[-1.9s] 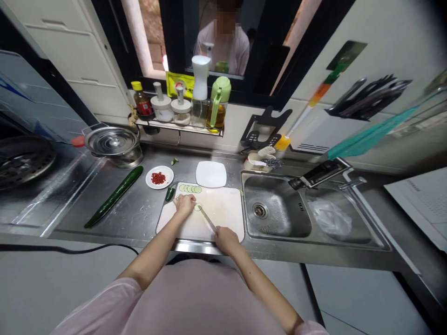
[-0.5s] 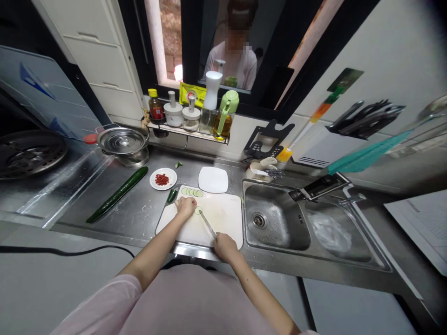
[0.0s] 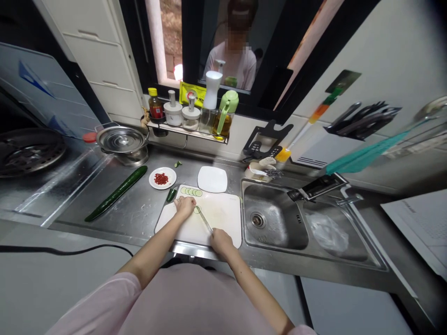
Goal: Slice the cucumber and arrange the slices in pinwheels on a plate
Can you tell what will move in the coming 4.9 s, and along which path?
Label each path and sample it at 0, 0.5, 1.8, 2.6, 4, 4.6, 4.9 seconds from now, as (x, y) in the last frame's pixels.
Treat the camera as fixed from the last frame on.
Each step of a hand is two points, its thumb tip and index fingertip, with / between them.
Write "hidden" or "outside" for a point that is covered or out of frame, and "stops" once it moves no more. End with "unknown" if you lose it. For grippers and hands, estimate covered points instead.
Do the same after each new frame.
kitchen knife: (207, 224) (211, 230) (218, 228) (220, 226) (214, 227) stops
cucumber slice: (198, 210) (198, 210) (181, 203) hidden hidden hidden hidden
cucumber slice: (198, 193) (198, 193) (198, 193) (198, 193) (199, 209) stops
left hand: (194, 205)/(195, 205) (195, 206)/(196, 205) (178, 204)/(179, 203) (189, 199)/(190, 197) (194, 206)/(197, 205) stops
right hand: (216, 236)/(212, 236) (219, 243)/(216, 244) (223, 238)/(223, 242) (225, 237)/(224, 240) (221, 237)/(220, 240) stops

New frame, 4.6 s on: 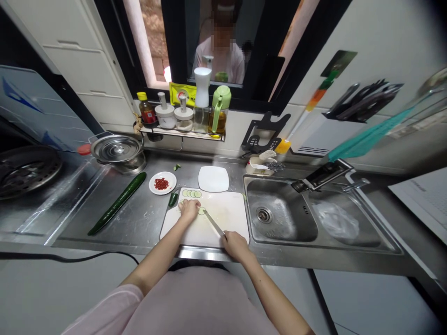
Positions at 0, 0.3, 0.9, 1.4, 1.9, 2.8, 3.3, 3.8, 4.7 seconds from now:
kitchen knife: (217, 227) (217, 227) (218, 224) (215, 221) (218, 224) (220, 227) (230, 220) (226, 219) (225, 218)
cucumber slice: (201, 210) (201, 210) (201, 210) (201, 210) (201, 210) (201, 210) (202, 210) (190, 215) hidden
left hand: (197, 206)/(200, 206) (197, 207)/(200, 206) (198, 207)/(200, 206) (197, 206)/(200, 206) (196, 207)/(200, 206) (197, 207)/(200, 206) (200, 208)/(201, 208) (189, 213)/(189, 212) (194, 198)/(194, 193)
right hand: (225, 236)/(224, 239) (226, 235)/(225, 238) (226, 232)/(225, 234) (224, 230)/(223, 232) (226, 233)/(225, 235) (229, 238)/(228, 241) (232, 229)/(233, 231) (229, 228)/(230, 230) (229, 228)/(228, 229)

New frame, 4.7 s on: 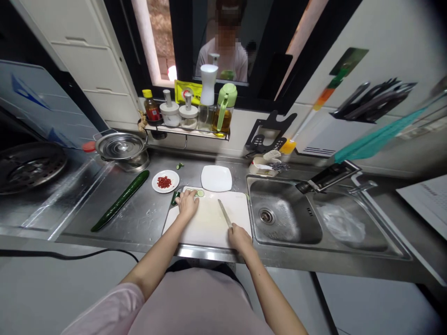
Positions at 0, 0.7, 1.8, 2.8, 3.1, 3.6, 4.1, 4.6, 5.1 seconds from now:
kitchen knife: (227, 219) (224, 221) (217, 228) (215, 226) (215, 225) (219, 230) (220, 232) (221, 231) (230, 218)
cucumber slice: (200, 194) (206, 206) (204, 212) stops
left hand: (197, 198)/(196, 192) (203, 205)/(203, 203) (198, 209)/(201, 209) (198, 208)/(201, 209) (199, 208)/(202, 209) (198, 208)/(202, 208) (198, 208)/(202, 209) (200, 207)/(203, 209) (201, 210)/(204, 209)
right hand: (231, 228)/(231, 230) (230, 230)/(230, 233) (227, 238)/(224, 239) (224, 236)/(222, 237) (225, 236)/(222, 237) (228, 241)/(226, 242) (230, 242)/(227, 244) (230, 241)/(227, 242) (235, 226)/(234, 230)

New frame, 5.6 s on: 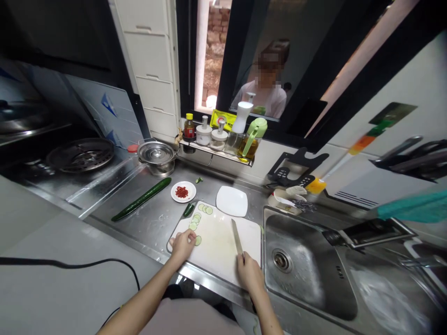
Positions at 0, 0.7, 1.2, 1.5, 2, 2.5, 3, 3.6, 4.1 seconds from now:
kitchen knife: (239, 245) (237, 247) (236, 244) (236, 245) (236, 245) (237, 245) (237, 245) (229, 256) (227, 261)
cucumber slice: (197, 240) (192, 227) hidden hidden hidden (192, 226) stops
cucumber slice: (209, 210) (209, 210) (209, 210) (210, 212) (213, 214) (217, 235) stops
left hand: (193, 240)/(196, 238) (186, 228)/(188, 226) (203, 216)/(204, 213) (210, 210)/(210, 207) (210, 212)/(211, 212) (212, 233)/(215, 230) (213, 240)/(215, 235) (215, 238)/(213, 233) (215, 236)/(213, 233)
right hand: (240, 254)/(240, 259) (240, 257)/(239, 259) (240, 254)/(239, 258) (240, 255)/(238, 258) (241, 256)/(238, 258) (241, 256)/(238, 258) (241, 256)/(238, 259) (234, 269)/(233, 273) (235, 274)/(232, 276)

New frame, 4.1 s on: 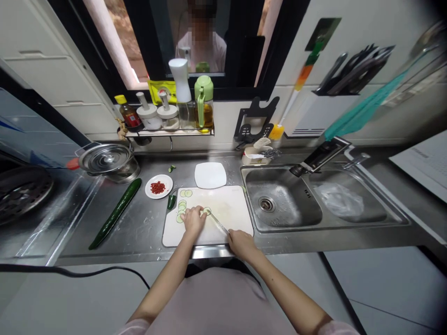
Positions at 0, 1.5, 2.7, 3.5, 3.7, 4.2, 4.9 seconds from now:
kitchen knife: (222, 228) (221, 225) (221, 226) (230, 228) (232, 217) stops
right hand: (231, 235)/(230, 237) (230, 234)/(228, 235) (229, 233)/(228, 235) (237, 236)/(237, 239) (238, 227)/(238, 229) (236, 222)/(235, 225) (234, 221)/(234, 225)

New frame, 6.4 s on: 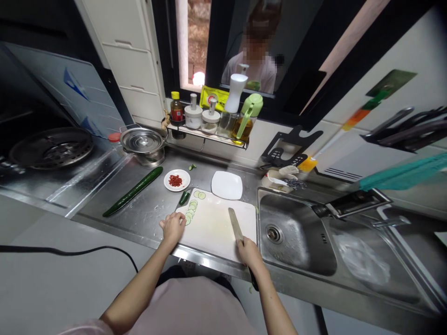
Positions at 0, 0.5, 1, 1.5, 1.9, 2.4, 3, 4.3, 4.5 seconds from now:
kitchen knife: (237, 231) (238, 233) (239, 233) (238, 233) (238, 232) (237, 232) (226, 241) (223, 241) (222, 240)
cucumber slice: (201, 195) (201, 195) (203, 196) (204, 197) (211, 204) (213, 222) stops
left hand: (183, 220)/(184, 219) (203, 203)/(203, 195) (201, 194)/(203, 194) (202, 195)/(203, 195) (209, 203)/(209, 202) (210, 219)/(212, 219) (208, 217)/(209, 218) stops
right hand: (239, 240)/(238, 242) (240, 240)/(238, 242) (242, 242)/(239, 243) (243, 242)/(238, 243) (242, 242)/(238, 243) (241, 241)/(238, 242) (233, 253)/(233, 257) (230, 254)/(228, 255) (230, 254)/(227, 255)

